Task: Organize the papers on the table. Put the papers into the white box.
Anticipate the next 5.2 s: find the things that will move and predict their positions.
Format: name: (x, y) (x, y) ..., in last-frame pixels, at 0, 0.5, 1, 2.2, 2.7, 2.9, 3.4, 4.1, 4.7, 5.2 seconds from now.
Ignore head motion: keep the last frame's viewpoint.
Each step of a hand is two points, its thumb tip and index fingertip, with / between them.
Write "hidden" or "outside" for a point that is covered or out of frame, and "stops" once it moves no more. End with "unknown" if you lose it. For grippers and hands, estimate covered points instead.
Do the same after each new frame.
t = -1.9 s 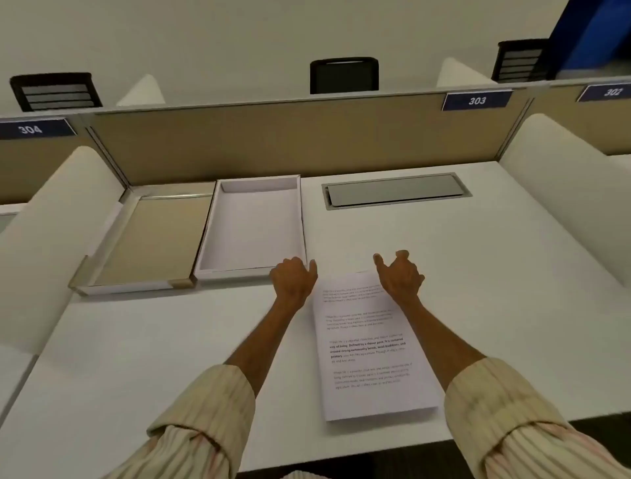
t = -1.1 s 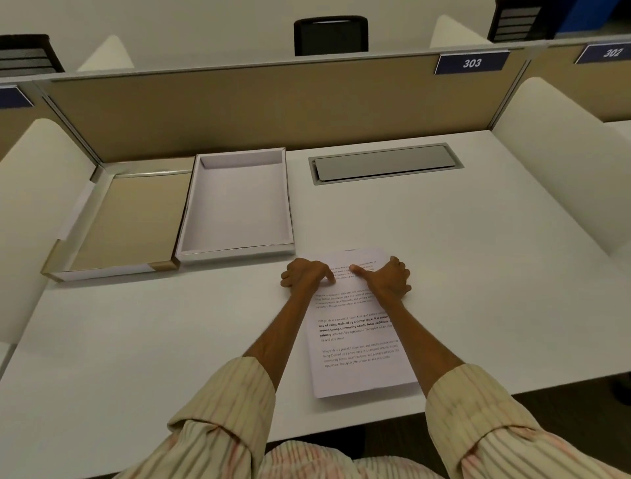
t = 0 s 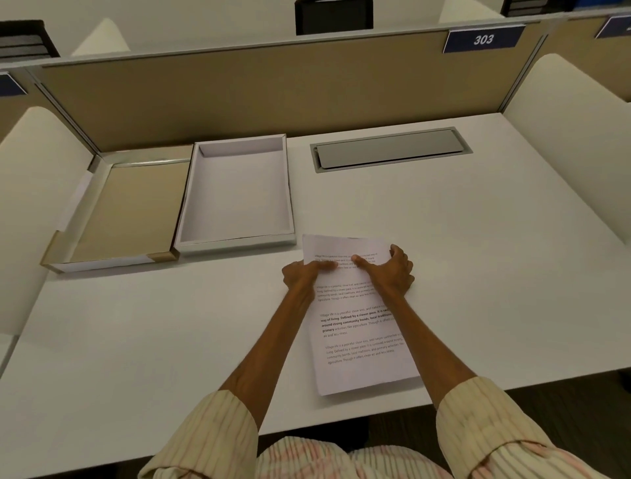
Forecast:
stack of printed white papers: (359, 311) (345, 253) (332, 236) (334, 244) (331, 272) (331, 256) (319, 251) (239, 190) (236, 192) (236, 195)
left hand: (340, 268)/(321, 268) (324, 217)/(302, 212) (297, 177)/(285, 182) (316, 245)/(301, 227) (315, 245)/(295, 248) (314, 245)/(295, 239) (301, 245)/(285, 243) (217, 167)/(211, 183) (210, 188)/(201, 190) (209, 193)/(207, 194)
right hand: (353, 256)/(392, 248) (371, 203)/(384, 200) (386, 174)/(384, 178) (349, 239)/(359, 229) (344, 240)/(359, 245) (347, 239)/(359, 234) (335, 235)/(346, 236) (263, 164)/(273, 173) (254, 171)/(265, 180) (257, 178)/(271, 187)

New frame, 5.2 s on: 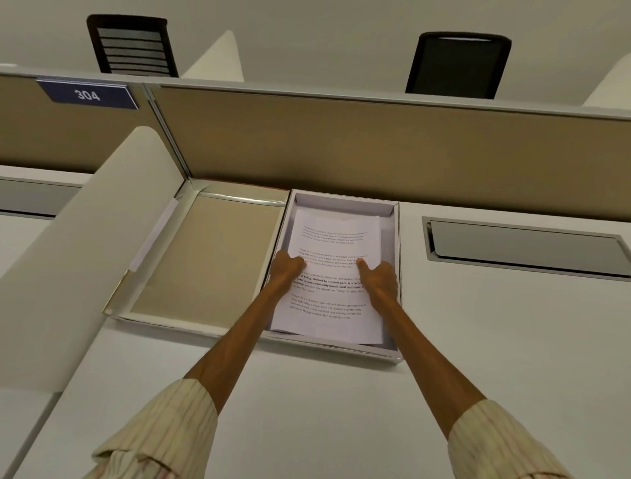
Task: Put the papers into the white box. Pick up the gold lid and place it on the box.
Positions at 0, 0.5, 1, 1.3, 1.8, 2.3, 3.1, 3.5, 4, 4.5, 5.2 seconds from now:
gold box lid: (206, 259) (206, 259) (206, 259) (206, 259) (206, 259) (200, 264) (205, 253) (211, 224) (269, 216) (315, 240) (329, 258)
left hand: (301, 266)/(296, 261) (292, 275)/(295, 274) (293, 277)/(291, 268) (289, 280)/(288, 272) (272, 272)/(266, 262) (193, 334)/(150, 335) (205, 322)/(172, 321) (225, 319)/(181, 291) (264, 323)/(233, 288) (291, 321)/(293, 307) (282, 299)/(262, 296)
right hand: (361, 259)/(372, 269) (363, 280)/(377, 270) (363, 283)/(381, 272) (363, 286)/(386, 272) (339, 276)/(355, 259) (225, 331)/(232, 308) (247, 343)/(236, 337) (221, 284)/(233, 275) (266, 198)/(275, 199) (345, 241)/(368, 237) (384, 273)/(384, 281)

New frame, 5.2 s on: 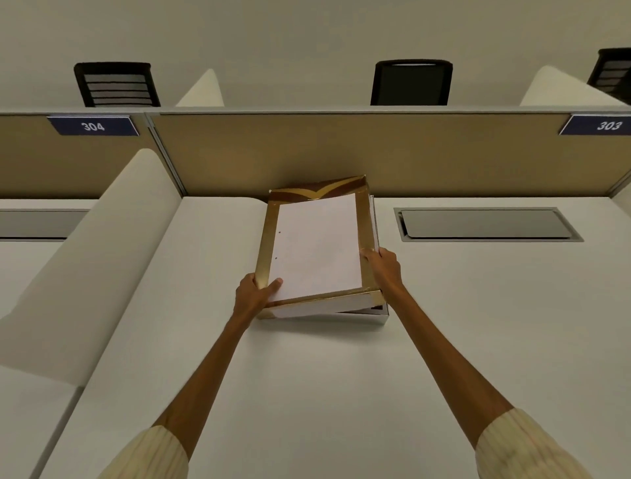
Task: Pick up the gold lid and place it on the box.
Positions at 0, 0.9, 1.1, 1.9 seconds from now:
left hand: (280, 281)/(262, 283) (294, 285)/(266, 278) (293, 286)/(265, 277) (277, 222)/(278, 234)
right hand: (365, 248)/(366, 256) (379, 274)/(383, 272) (378, 276)/(386, 272) (377, 220)/(375, 227)

